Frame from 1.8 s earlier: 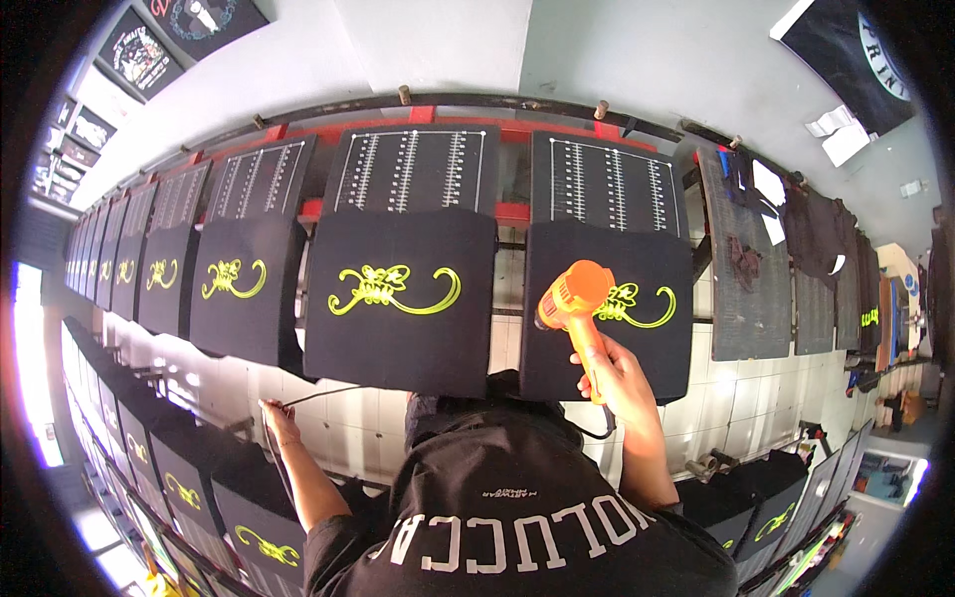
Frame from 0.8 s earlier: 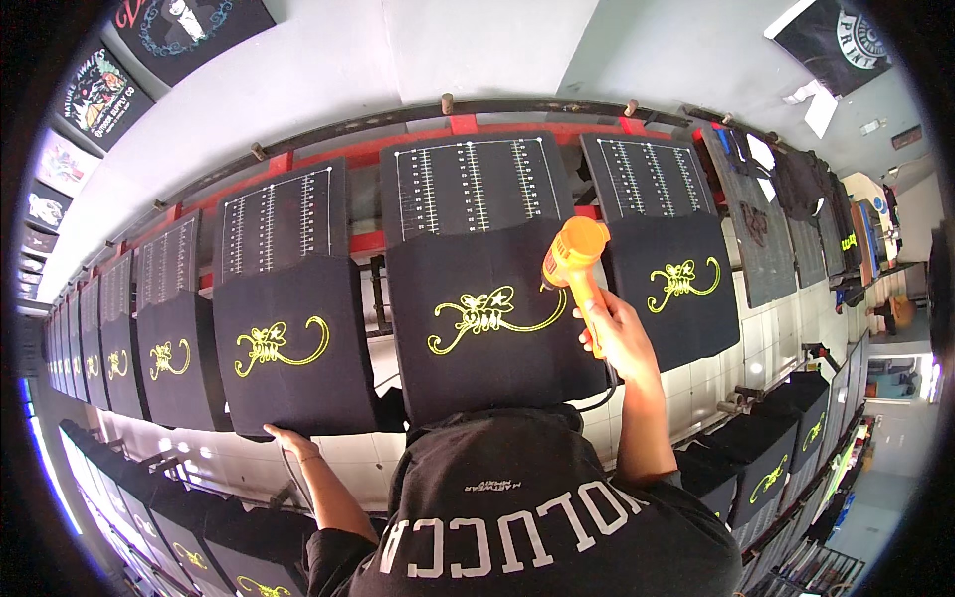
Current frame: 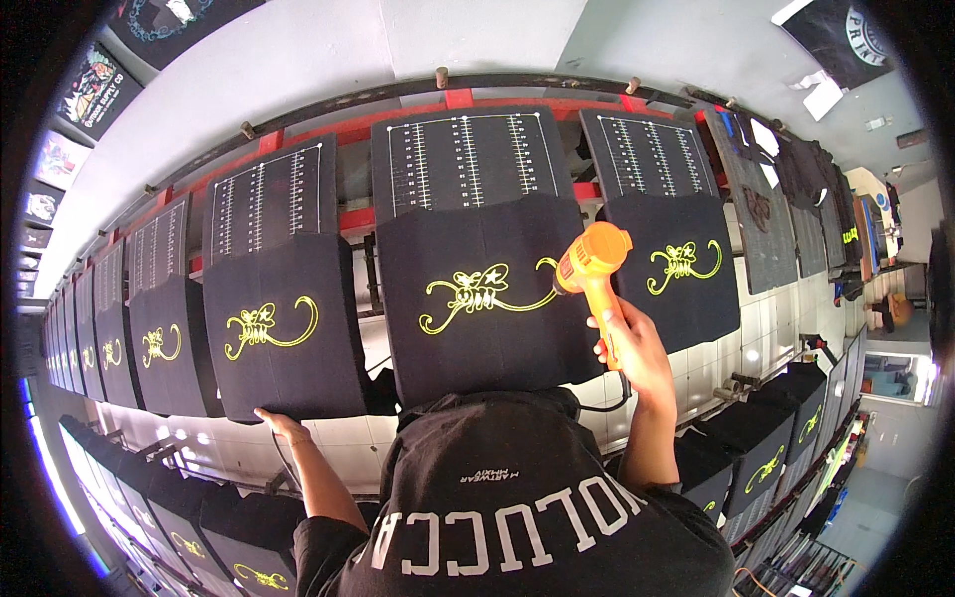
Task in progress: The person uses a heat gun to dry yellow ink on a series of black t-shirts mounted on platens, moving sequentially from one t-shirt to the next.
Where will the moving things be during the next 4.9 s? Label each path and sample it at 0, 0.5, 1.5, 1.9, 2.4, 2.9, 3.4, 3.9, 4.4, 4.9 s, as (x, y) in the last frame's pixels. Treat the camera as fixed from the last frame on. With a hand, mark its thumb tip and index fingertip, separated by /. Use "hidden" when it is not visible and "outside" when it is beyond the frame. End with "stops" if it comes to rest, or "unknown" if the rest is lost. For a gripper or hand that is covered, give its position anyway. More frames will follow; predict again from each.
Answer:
orange heat gun: (594, 273) (571, 296) (530, 271) (514, 255) (481, 259) (489, 267) (515, 287) (499, 298) (480, 284) (435, 277)
black power cord: (273, 433) (274, 434) (280, 433) (277, 433) (278, 434) (242, 434) (232, 410) stops
left hand: (254, 407)/(271, 404) (256, 409)/(269, 404) (257, 409)/(272, 403) (258, 406)/(274, 401) (260, 405)/(275, 401) (231, 426)/(235, 426) (220, 397)/(222, 393) stops
right hand: (606, 310)/(597, 300) (588, 337)/(578, 324) (548, 311)/(541, 301) (536, 296)/(528, 286) (498, 299)/(492, 293) (503, 310)/(497, 302) (523, 331)/(522, 317) (510, 343)/(512, 322) (493, 324)/(493, 307) (454, 322)/(454, 305)

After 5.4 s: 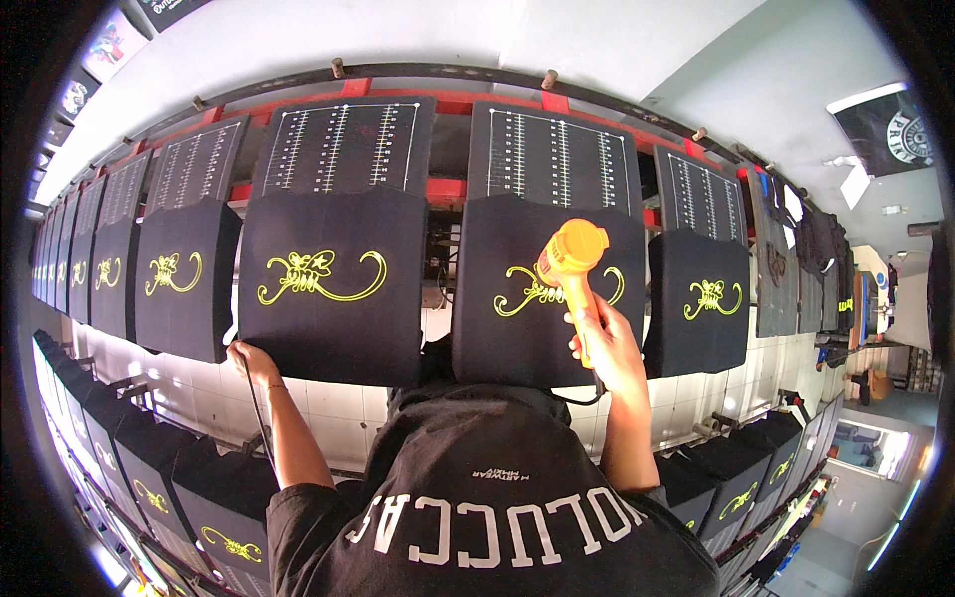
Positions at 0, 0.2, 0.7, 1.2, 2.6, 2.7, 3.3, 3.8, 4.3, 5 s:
orange heat gun: (571, 267) (564, 283) (603, 285) (568, 291) (376, 264) (358, 249) (345, 238) (360, 237) (369, 261) (328, 285)
black power cord: (243, 360) (242, 359) (243, 361) (243, 360) (166, 385) (160, 379) (174, 363) stops
left hand: (236, 343)/(236, 341) (235, 343)/(235, 342) (235, 343)/(234, 340) (234, 343)/(234, 341) (161, 379)/(160, 373) (155, 373)/(155, 368) (170, 347)/(177, 343) stops
right hand: (579, 311)/(572, 296) (579, 323)/(570, 312) (610, 324)/(604, 312) (579, 336)/(573, 316) (389, 312)/(389, 307) (364, 293)/(369, 289) (343, 282)/(351, 284) (352, 282)/(365, 276) (364, 303)/(376, 298) (327, 334)/(343, 319)

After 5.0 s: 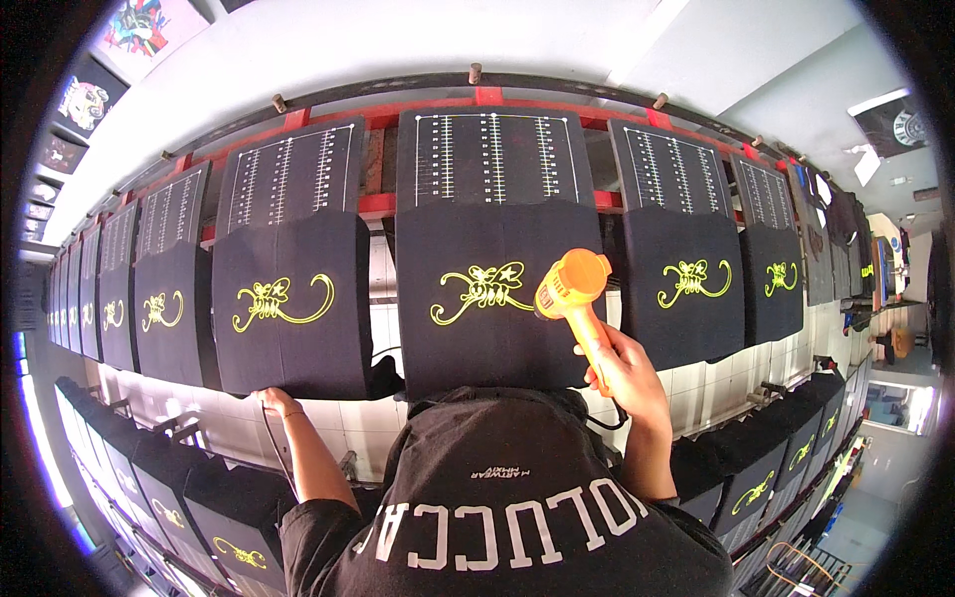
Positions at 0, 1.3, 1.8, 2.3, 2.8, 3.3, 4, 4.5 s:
orange heat gun: (575, 296) (531, 253) (494, 252) (459, 258) (495, 260) (526, 279) (502, 286) (483, 286)
black power cord: (264, 403) (268, 402) (270, 402) (266, 410) (220, 400) (229, 384) stops
left hand: (260, 387)/(261, 384) (254, 386)/(261, 384) (254, 386)/(263, 383) (256, 398)/(272, 391) (212, 392)/(217, 386) (220, 372)/(229, 366) stops
right hand: (594, 340)/(585, 326) (551, 296)/(544, 283) (519, 293)/(511, 284) (479, 300)/(473, 297) (505, 303)/(503, 292) (536, 319)/(531, 310) (519, 327)/(515, 315) (493, 329)/(495, 315)

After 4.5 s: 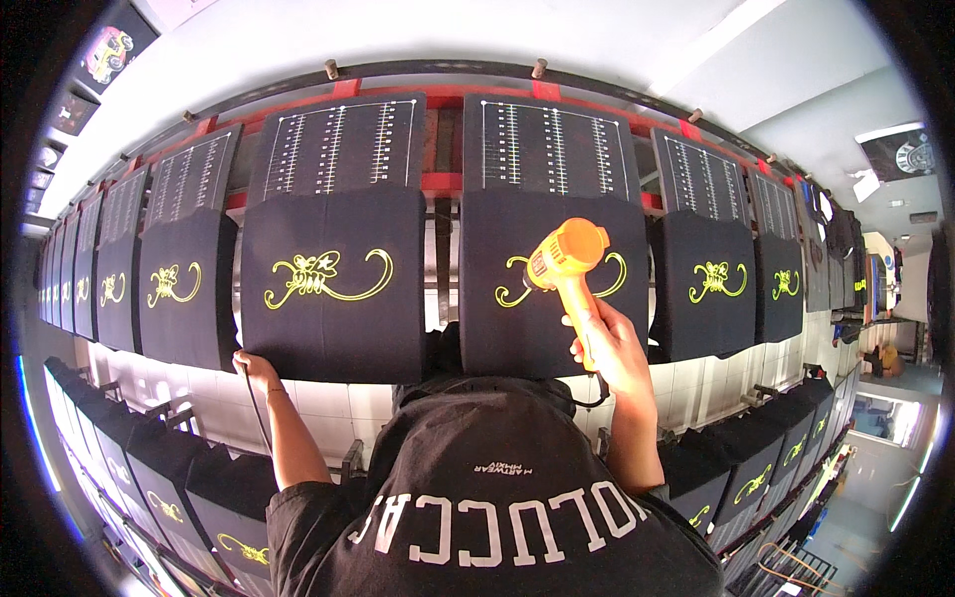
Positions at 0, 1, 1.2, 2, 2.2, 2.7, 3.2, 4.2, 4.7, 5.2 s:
orange heat gun: (569, 269) (531, 284) (534, 274) (356, 237) (353, 236) (380, 244) (363, 277) (297, 256) (294, 251) (291, 246)
black power cord: (245, 369) (240, 378) (236, 390) (169, 388) (181, 373) (186, 376) (181, 376) (182, 376) (171, 386) (143, 366)
left hand: (235, 351)/(239, 349) (229, 355)/(233, 351) (226, 374)/(232, 368) (161, 364)/(175, 369) (172, 356)/(185, 361) (188, 366)/(182, 362) (180, 363)/(181, 363) (185, 370)/(178, 364) (161, 379)/(172, 375) (134, 356)/(139, 351)
right hand: (582, 309)/(572, 298) (554, 326)/(544, 312) (558, 316)/(546, 300) (356, 278)/(368, 273) (352, 279)/(367, 272) (377, 288)/(384, 284) (360, 324)/(375, 313) (297, 300)/(314, 289) unknown

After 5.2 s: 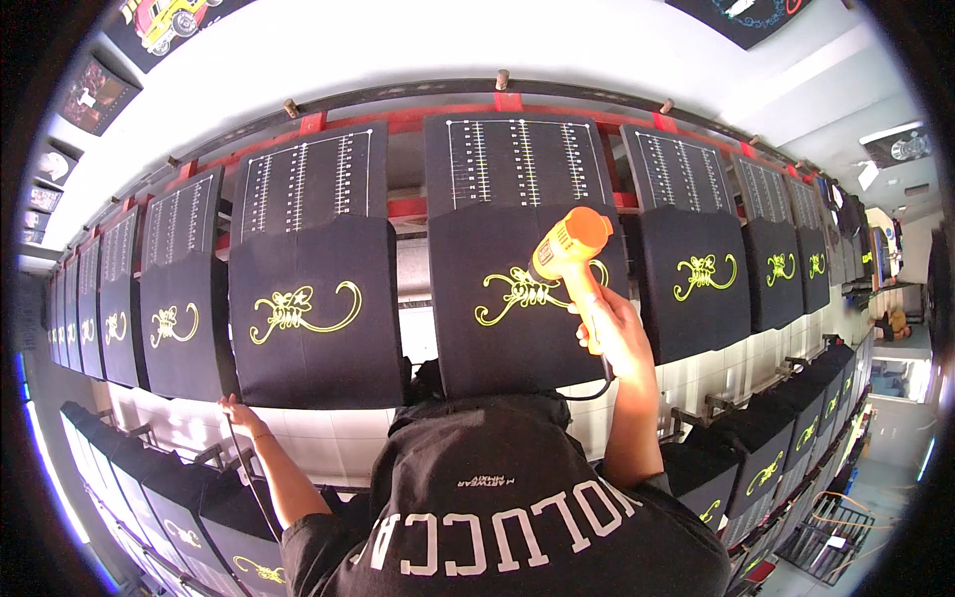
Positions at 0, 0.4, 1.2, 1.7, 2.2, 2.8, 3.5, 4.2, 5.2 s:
orange heat gun: (573, 257) (540, 253) (572, 277) (571, 293) (568, 276) (527, 266) (528, 264) (570, 292) (519, 309)
black power cord: (230, 413) (246, 400) (244, 399) (243, 400) (246, 398) (246, 397) (247, 397) (246, 395) (334, 436)
left hand: (218, 403)/(220, 395) (235, 387)/(237, 382) (240, 387)/(237, 384) (240, 387)/(236, 385) (241, 386)/(239, 383) (243, 387)/(239, 384) (243, 387)/(240, 384) (243, 385)/(239, 382) (327, 429)/(336, 431)
right hand: (590, 294)/(577, 288) (559, 291)/(549, 284) (589, 316)/(578, 309) (590, 332)/(580, 321) (576, 317)/(567, 309) (546, 307)/(540, 294) (545, 308)/(539, 296) (578, 334)/(573, 320) (549, 348)/(537, 338)

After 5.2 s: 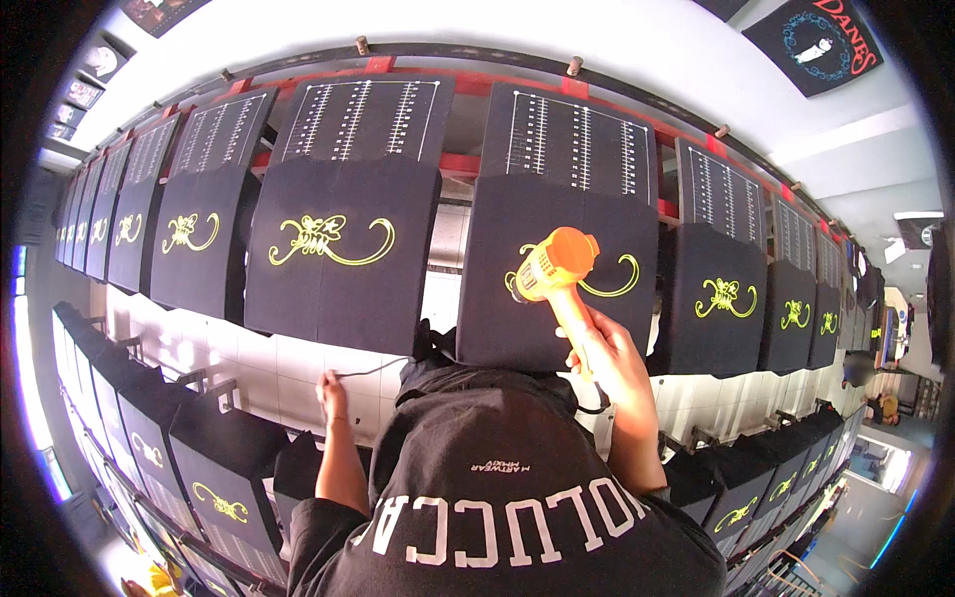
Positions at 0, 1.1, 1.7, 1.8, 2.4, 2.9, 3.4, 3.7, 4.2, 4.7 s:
orange heat gun: (557, 278) (456, 244) (362, 200) (362, 204) (379, 206) (377, 228) (348, 244) (324, 242) (312, 210) (323, 207)
black power cord: (330, 378) (197, 363) (164, 313) (167, 305) (174, 302) stops
left hand: (325, 369)/(333, 373) (186, 359)/(196, 353) (157, 298)/(166, 299) (162, 290)/(165, 288) (171, 284)/(165, 288) (177, 282)/(168, 288) (174, 281)/(165, 287) (176, 283)/(166, 288) (172, 285)/(165, 289) (170, 284)/(176, 286)
right hand: (579, 321)/(567, 311) (469, 289)/(467, 280) (355, 235)/(369, 236) (358, 240)/(367, 241) (368, 241)/(386, 235) (365, 267)/(383, 260) (337, 287)/(356, 278) (315, 285)/(333, 275) (301, 254)/(314, 252) (307, 247)/(326, 244)

